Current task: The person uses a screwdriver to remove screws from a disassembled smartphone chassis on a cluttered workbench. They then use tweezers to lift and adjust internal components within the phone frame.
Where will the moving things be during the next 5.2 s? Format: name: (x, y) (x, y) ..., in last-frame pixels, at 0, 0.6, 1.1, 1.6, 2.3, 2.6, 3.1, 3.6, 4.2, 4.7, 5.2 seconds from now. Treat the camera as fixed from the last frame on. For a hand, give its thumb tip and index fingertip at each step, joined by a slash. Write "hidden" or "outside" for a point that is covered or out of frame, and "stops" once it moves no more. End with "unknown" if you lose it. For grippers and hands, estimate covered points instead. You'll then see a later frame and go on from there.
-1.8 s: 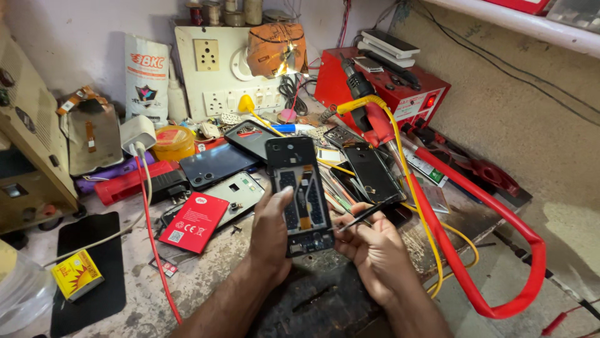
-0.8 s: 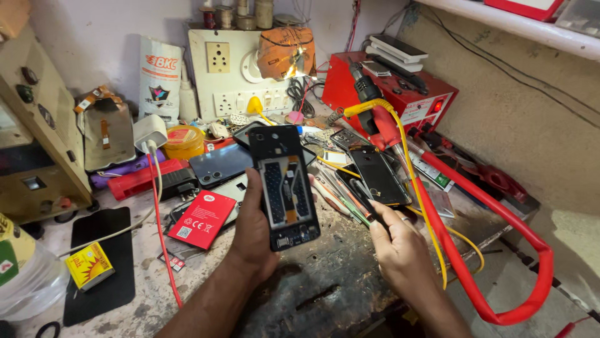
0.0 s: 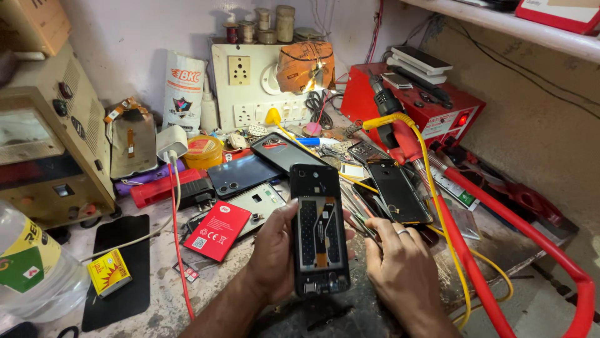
opened smartphone chassis: (319, 230) (335, 253) (344, 265) (349, 268) (353, 272) (352, 273) (353, 274) (353, 277) (356, 276) (354, 278) (352, 283)
dark metal tweezers: (367, 228) (444, 195) (461, 203) (456, 222) (450, 230) (450, 240) (450, 244) (447, 229) (458, 246) (445, 232) (435, 233)
black motherboard cover plate: (314, 181) (345, 202) (358, 215) (360, 218) (364, 222) (364, 223) (364, 224) (367, 228) (369, 227) (369, 231) (370, 234)
left hand: (294, 196)/(345, 206) (340, 227)/(348, 214) (356, 240)/(361, 226) (361, 243)/(365, 232) (366, 247)/(363, 220) (365, 246)/(358, 208) (365, 248)/(355, 201) (369, 255)/(360, 203) (370, 257)/(358, 194) (373, 262)/(354, 192) (382, 264)/(363, 210)
right hand: (368, 239)/(372, 223) (455, 200)/(438, 188) (425, 209)/(435, 196) (414, 213)/(430, 207) (414, 220)/(427, 215) (412, 223)/(429, 223) (410, 225)/(429, 226) (420, 223)/(431, 219) (416, 231)/(434, 230) (419, 225)/(426, 222) (415, 228)/(420, 224)

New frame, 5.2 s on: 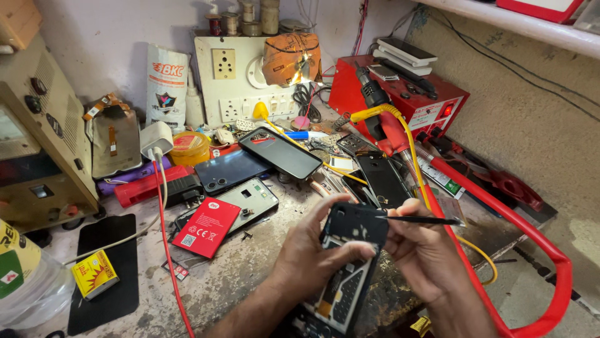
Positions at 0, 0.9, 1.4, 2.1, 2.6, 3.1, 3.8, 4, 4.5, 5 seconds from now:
opened smartphone chassis: (341, 272) (317, 272) (304, 259) (317, 260) (324, 247) (325, 232) (306, 224) (303, 230) (308, 242) (312, 240)
dark metal tweezers: (420, 220) (403, 181) (370, 182) (374, 203) hidden hidden hidden hidden hidden hidden
black motherboard cover plate: (357, 224) (348, 185) (349, 203) stops
left hand: (370, 252)/(349, 201) (341, 235)/(320, 203) (296, 205)/(307, 201) (317, 222)/(319, 204) (324, 214)/(317, 190) (326, 213)/(316, 188) (294, 189)/(289, 173) (294, 194)/(288, 173) (312, 208)/(312, 190) (317, 210)/(318, 193)
right hand: (401, 216)/(406, 212) (366, 194)/(367, 193) (368, 200)/(377, 193) (376, 211)/(385, 194) (344, 213)/(332, 198) (348, 204)/(350, 193) (353, 246)/(357, 229) (345, 277)/(354, 267) (339, 307)/(334, 295) (331, 304)/(326, 296)

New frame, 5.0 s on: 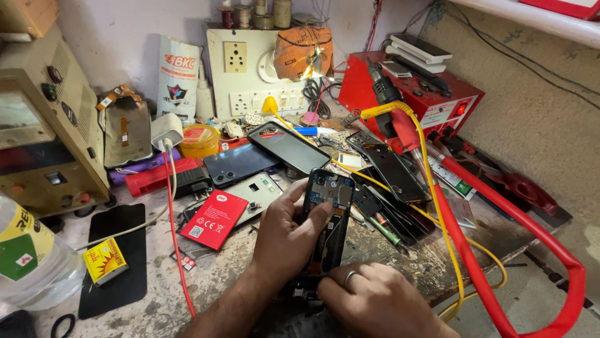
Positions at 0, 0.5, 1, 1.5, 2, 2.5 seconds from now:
opened smartphone chassis: (322, 235) (316, 238) (334, 251) (353, 256) (364, 256) (352, 250)
dark metal tweezers: hidden hidden (396, 212) (479, 195) (498, 228) (454, 233)
left hand: (328, 205)/(330, 188) (324, 213)/(325, 198) (335, 232)/(343, 195) (350, 241)/(368, 209) (357, 241)/(376, 213) (359, 233)/(361, 207)
right hand: (339, 300)/(334, 291) (347, 271)/(348, 266) (407, 218)/(403, 206) (457, 210)/(466, 177) (474, 238)/(480, 208) (442, 231)/(453, 217)

